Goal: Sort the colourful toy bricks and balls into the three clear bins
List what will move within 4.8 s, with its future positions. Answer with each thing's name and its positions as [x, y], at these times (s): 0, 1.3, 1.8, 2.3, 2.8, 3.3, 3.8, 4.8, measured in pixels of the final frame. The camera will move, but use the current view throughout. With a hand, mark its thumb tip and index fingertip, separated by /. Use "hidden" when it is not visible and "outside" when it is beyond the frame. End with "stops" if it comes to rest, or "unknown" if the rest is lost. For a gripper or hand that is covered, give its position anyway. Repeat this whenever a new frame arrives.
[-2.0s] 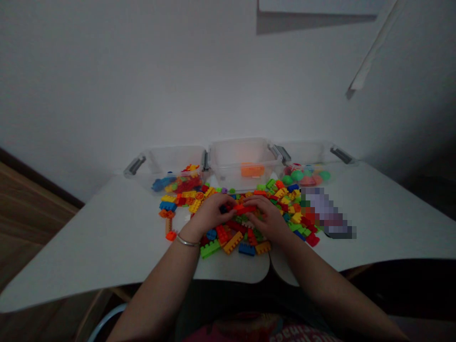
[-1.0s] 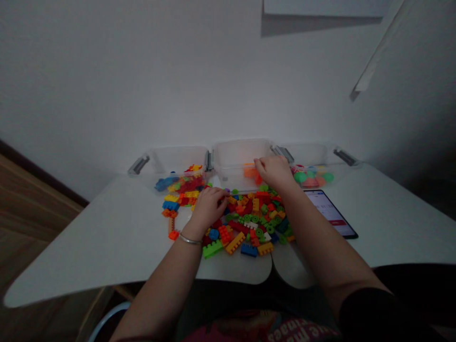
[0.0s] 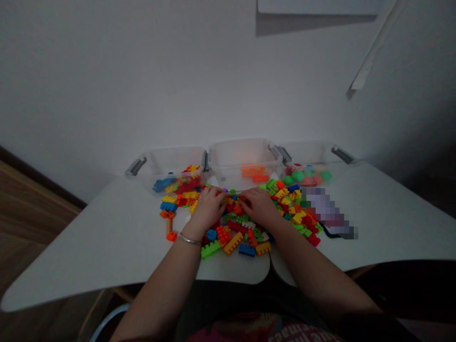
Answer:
long yellow brick: [231, 200] [235, 197] [252, 174] [249, 164] stops
right hand: [241, 202]/[237, 197] [239, 201]/[234, 194] [257, 179]/[254, 173] [256, 158]/[255, 158] [254, 160]/[257, 167] [241, 175]/[238, 177] [235, 190]/[228, 190] [233, 189]/[232, 192]

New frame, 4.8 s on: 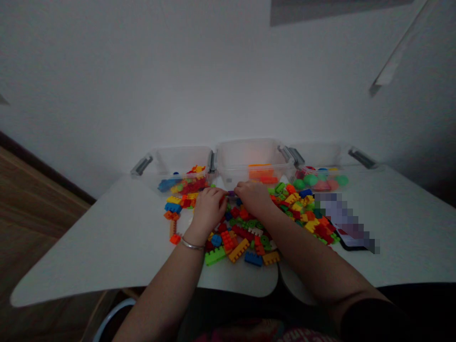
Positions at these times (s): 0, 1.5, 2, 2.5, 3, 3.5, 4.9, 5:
left hand: [225, 199]/[227, 195] [194, 180]/[187, 175] [179, 170]/[181, 168] [184, 173]/[186, 171] [236, 198]/[240, 198] [242, 210]/[244, 208] [180, 176]/[185, 176] [180, 176]/[185, 176]
right hand: [241, 192]/[239, 195] [248, 224]/[246, 216] [246, 225]/[244, 217] [247, 228]/[244, 216] [250, 230]/[250, 218] [248, 216]/[247, 209] [246, 220]/[243, 219] [246, 219]/[243, 217]

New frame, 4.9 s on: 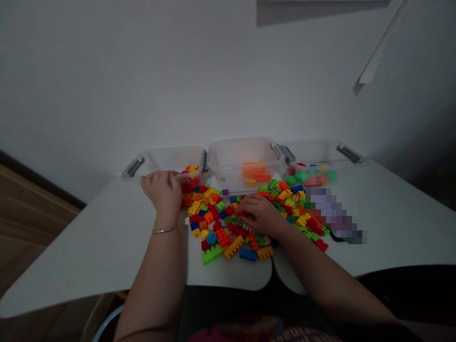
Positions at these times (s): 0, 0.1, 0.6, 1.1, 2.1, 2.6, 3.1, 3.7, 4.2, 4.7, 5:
small green brick: hidden hidden hidden hidden hidden [235, 203] [212, 183] hidden hidden hidden hidden
left hand: [172, 176]/[178, 176] [173, 176]/[178, 176] [182, 176]/[183, 168] [232, 196]/[234, 196] [221, 193]/[221, 193] [231, 200]/[231, 199] [212, 186]/[210, 183] [171, 175]/[172, 173] [177, 176]/[179, 173] [196, 180]/[199, 172] [209, 186]/[214, 183]
right hand: [239, 217]/[237, 216] [239, 216]/[236, 215] [238, 216]/[235, 212] [235, 219]/[234, 215] [234, 223]/[232, 216] [239, 207]/[236, 200] [237, 206]/[233, 199] [238, 211]/[233, 211] [237, 213]/[232, 213] [232, 221]/[226, 220] [233, 221]/[232, 215]

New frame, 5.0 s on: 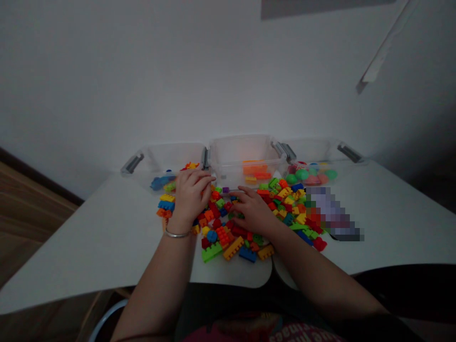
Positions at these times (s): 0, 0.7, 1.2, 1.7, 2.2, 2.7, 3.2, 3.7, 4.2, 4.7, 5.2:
small green brick: hidden hidden [238, 200] [228, 192] [165, 168] hidden hidden hidden hidden hidden hidden
left hand: [210, 184]/[215, 181] [215, 187]/[217, 184] [235, 205]/[233, 202] [227, 195]/[224, 191] [166, 174]/[162, 172] [173, 173]/[180, 172] [179, 177]/[182, 171] [213, 204]/[211, 204] [214, 224]/[213, 218] [220, 211]/[219, 213] [229, 203]/[230, 204]
right hand: [233, 219]/[233, 213] [236, 208]/[235, 201] [241, 204]/[238, 199] [246, 199]/[241, 195] [252, 197]/[244, 193] [249, 199]/[242, 200] [247, 201]/[241, 203] [246, 203]/[239, 204] [246, 202]/[239, 203] [246, 202]/[240, 203] [242, 204]/[239, 202]

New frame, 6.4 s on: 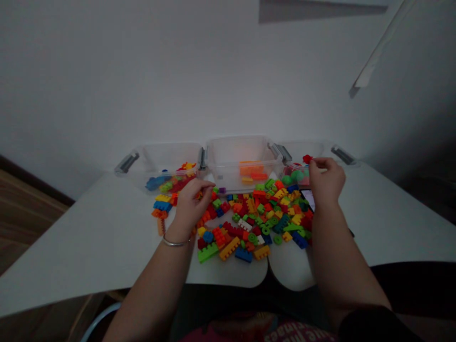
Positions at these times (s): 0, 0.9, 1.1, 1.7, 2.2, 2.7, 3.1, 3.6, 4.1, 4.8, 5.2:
small round blue piece: [208, 237] [208, 237] [208, 237] [208, 237] [208, 234] [226, 205] [234, 200] [234, 203] [299, 167] hidden hidden
left hand: [210, 187]/[214, 188] [202, 185]/[205, 184] [200, 184]/[204, 183] [201, 183]/[204, 182] [202, 183]/[205, 183] [209, 186]/[212, 185] [228, 204]/[229, 200] [228, 203]/[228, 203] [224, 194]/[225, 196] [215, 188]/[216, 191] [213, 187]/[213, 189]
right hand: [312, 161]/[311, 162] [294, 161]/[290, 159] [247, 193]/[244, 195] [209, 242]/[208, 231] [212, 235]/[211, 230] [228, 214]/[226, 215] [241, 202]/[240, 202] [232, 208]/[228, 199] [296, 168]/[298, 161] [300, 166]/[297, 164] [299, 165]/[296, 162]

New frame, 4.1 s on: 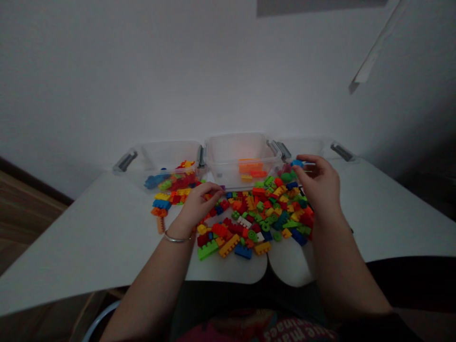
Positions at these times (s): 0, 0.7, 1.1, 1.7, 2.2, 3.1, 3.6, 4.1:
small green brick: hidden hidden hidden hidden hidden [237, 200] [231, 198] [162, 164]
left hand: [222, 191]/[223, 194] [213, 186]/[214, 188] [211, 185]/[212, 187] [212, 185]/[212, 187] [213, 185]/[213, 188] [231, 203]/[232, 199] [230, 202]/[224, 202] [164, 172]/[165, 171]
right hand: [294, 165]/[296, 158] [298, 163]/[295, 161] [297, 161]/[295, 158] [239, 215]/[237, 211] [245, 215]/[242, 212] [241, 200]/[241, 201] [236, 204]/[233, 202] [238, 203]/[233, 200]

